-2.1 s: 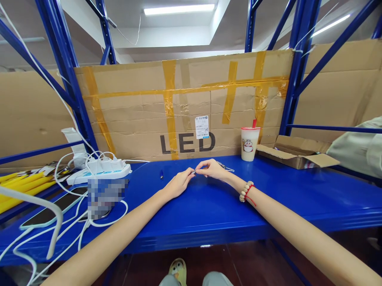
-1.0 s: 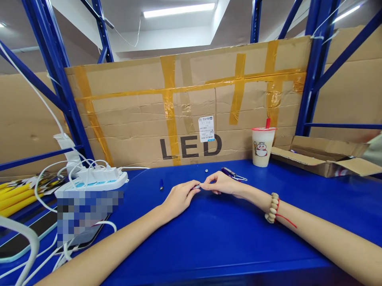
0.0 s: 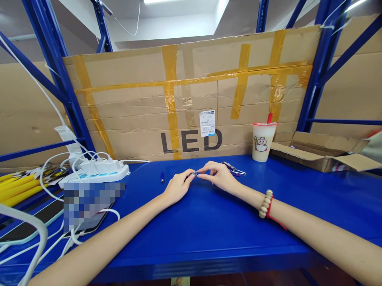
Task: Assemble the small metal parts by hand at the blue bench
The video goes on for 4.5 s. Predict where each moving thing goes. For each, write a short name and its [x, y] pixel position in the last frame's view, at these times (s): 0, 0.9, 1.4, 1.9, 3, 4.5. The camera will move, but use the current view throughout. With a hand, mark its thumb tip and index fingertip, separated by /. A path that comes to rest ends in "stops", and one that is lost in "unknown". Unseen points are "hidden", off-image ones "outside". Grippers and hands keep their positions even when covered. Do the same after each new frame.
small blue and silver metal assembly: [195, 173] [197, 176] [198, 176] [199, 179] [199, 181] [196, 173]
left hand: [194, 174]/[198, 177] [197, 177]/[200, 182] [198, 179]/[202, 180] [197, 181]/[201, 184] [199, 183]/[201, 185] [194, 177]/[198, 177]
right hand: [198, 176]/[197, 173] [199, 178]/[199, 176] [200, 176]/[201, 176] [201, 179]/[202, 179] [200, 179]/[203, 182] [199, 175]/[198, 172]

